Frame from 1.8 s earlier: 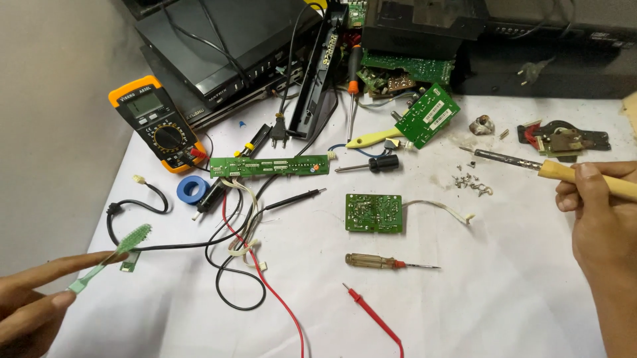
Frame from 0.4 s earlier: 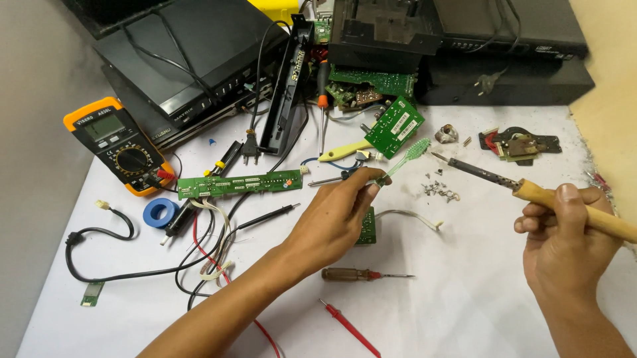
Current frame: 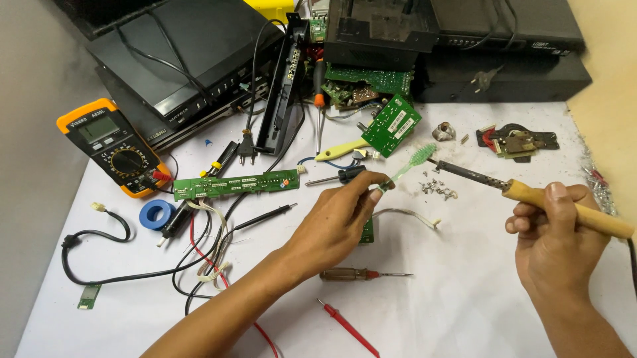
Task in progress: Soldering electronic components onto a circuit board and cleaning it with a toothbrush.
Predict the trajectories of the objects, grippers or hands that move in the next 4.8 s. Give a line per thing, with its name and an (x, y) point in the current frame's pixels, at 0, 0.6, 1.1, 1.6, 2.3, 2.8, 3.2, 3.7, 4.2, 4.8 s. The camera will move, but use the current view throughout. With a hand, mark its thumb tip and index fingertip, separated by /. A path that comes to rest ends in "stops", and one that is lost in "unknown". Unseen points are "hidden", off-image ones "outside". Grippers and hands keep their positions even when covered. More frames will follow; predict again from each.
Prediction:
translucent green toothbrush: (384, 186) (384, 188) (377, 182) (376, 179) (359, 174) (359, 168) (361, 174) (347, 165) (353, 173) (339, 171)
soldering iron with wooden handle: (525, 193) (525, 192) (523, 192) (511, 195) (500, 199) (493, 201) (490, 204) (486, 204) (478, 211) (476, 212)
left hand: (377, 194)/(387, 188) (357, 215)/(386, 182) (374, 195)/(380, 171) (372, 189)/(380, 171) (354, 184)/(363, 173) (351, 173)/(362, 163) (352, 182)/(367, 169) (337, 172)/(345, 164) (342, 179)/(350, 182) (316, 185)/(319, 195)
right hand: (555, 183)/(554, 205) (554, 182)/(553, 204) (554, 183)/(549, 196) (526, 194)/(528, 200) (509, 207)/(525, 200) (499, 218)/(519, 209) (491, 223)/(507, 215) (490, 221)/(501, 216) (480, 231)/(485, 230) (483, 230)/(479, 235)

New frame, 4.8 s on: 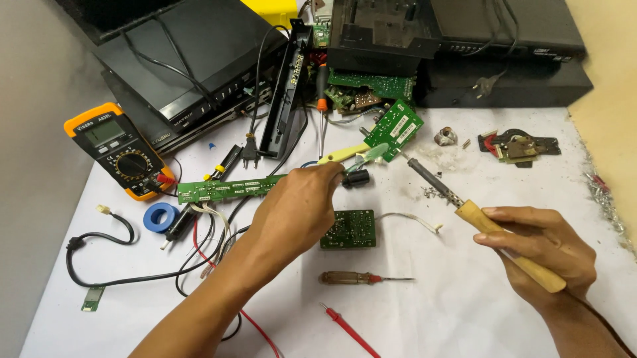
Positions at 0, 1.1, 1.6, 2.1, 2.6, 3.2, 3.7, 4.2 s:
translucent green toothbrush: (341, 175) (265, 150) (71, 255) (88, 247) (85, 259) stops
soldering iron with wooden handle: (477, 217) (511, 194) (516, 189) (519, 187) (503, 195) (453, 230) (444, 238) (439, 238)
left hand: (318, 189)/(321, 199) (264, 155)/(267, 159) (76, 266)/(71, 244) (87, 255)/(89, 238) (268, 267)/(265, 234) (335, 254)/(306, 208) (335, 256)/(305, 214) (336, 260)/(305, 215)
right hand: (484, 235)/(480, 239) (537, 213)/(531, 193) (552, 195)/(532, 187) (551, 188)/(533, 189) (540, 190)/(515, 196) (471, 227)/(466, 228) (457, 234)/(457, 236) (455, 229)/(451, 234)

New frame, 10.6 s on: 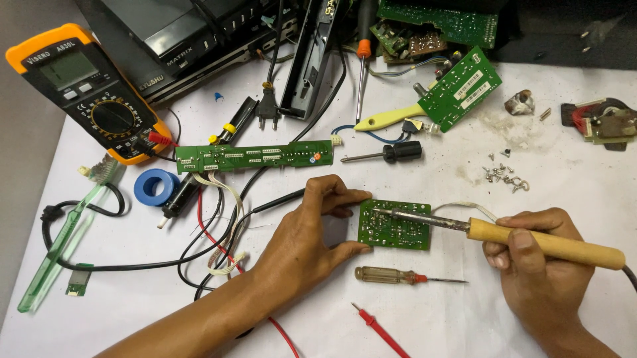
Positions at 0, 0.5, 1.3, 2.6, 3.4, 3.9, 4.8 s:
soldering iron with wooden handle: (493, 233) (491, 233) (493, 236) (500, 235) (501, 234) (505, 232) (512, 231)
right hand: (517, 228)/(512, 230) (516, 231)/(507, 231) (516, 234)/(510, 234) (526, 234)/(521, 232) (527, 230)/(519, 231) (531, 230)/(528, 230) (542, 228)/(536, 230)

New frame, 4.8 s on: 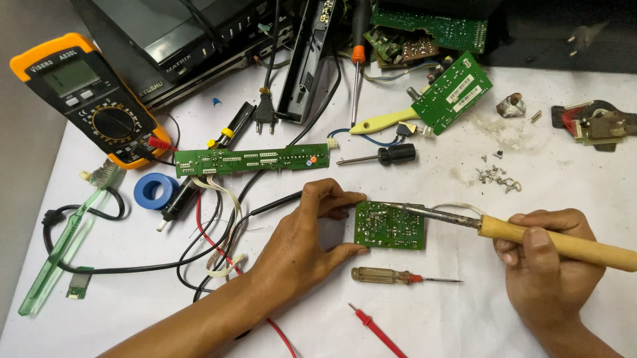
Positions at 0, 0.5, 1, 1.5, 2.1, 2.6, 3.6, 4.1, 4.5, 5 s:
soldering iron with wooden handle: (505, 231) (499, 233) (491, 242) (493, 243) (492, 245) (493, 246) (489, 247) (489, 247) (493, 247) (501, 246)
right hand: (534, 227)/(528, 229) (527, 230)/(521, 229) (511, 240)/(517, 243) (519, 239)/(519, 240) (518, 240)/(515, 242) (520, 243)/(518, 243) (512, 241)/(511, 243) (512, 242)/(514, 242) (521, 247)/(518, 246) (529, 243)/(525, 245)

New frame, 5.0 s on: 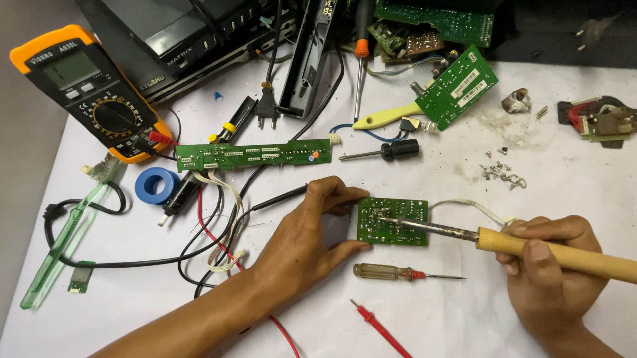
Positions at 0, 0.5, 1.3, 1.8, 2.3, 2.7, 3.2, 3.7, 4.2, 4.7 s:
right hand: (534, 241)/(529, 242) (539, 240)/(536, 243) (532, 241)/(528, 239) (523, 244)/(520, 238) (517, 245)/(514, 234) (517, 246)/(514, 236) (524, 244)/(520, 238) (526, 239)/(524, 239) (523, 238)/(523, 238) (521, 242)/(521, 244)

